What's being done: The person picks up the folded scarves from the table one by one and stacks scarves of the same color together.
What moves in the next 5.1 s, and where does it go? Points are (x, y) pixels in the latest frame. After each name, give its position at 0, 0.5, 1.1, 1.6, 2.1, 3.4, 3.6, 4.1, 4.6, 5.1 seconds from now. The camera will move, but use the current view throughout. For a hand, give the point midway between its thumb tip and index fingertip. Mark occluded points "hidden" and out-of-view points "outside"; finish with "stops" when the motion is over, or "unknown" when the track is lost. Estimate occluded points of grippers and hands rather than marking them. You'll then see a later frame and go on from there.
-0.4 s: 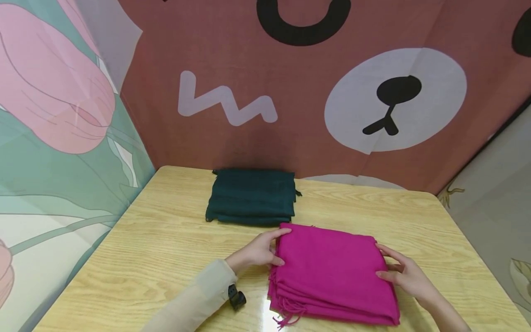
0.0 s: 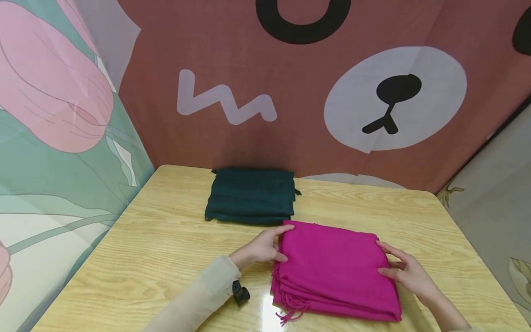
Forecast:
folded magenta scarf stack: (335, 270) (341, 267) (346, 261) (349, 255) (350, 250) (354, 238) stops
left hand: (294, 244) (300, 239) (306, 234) (309, 230) (311, 226) (314, 214) (315, 213) (314, 215) (317, 219) (320, 221)
right hand: (380, 256) (382, 254) (388, 251) (391, 246) (391, 240) (395, 230) (395, 229) (392, 229) stops

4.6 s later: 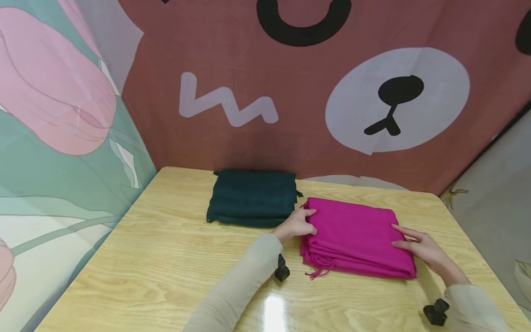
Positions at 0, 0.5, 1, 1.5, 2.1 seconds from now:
folded magenta scarf stack: (356, 237) (357, 237) (356, 233) (356, 228) (355, 221)
left hand: (319, 221) (321, 223) (321, 219) (321, 213) (320, 206)
right hand: (394, 234) (395, 234) (393, 230) (392, 225) (390, 218)

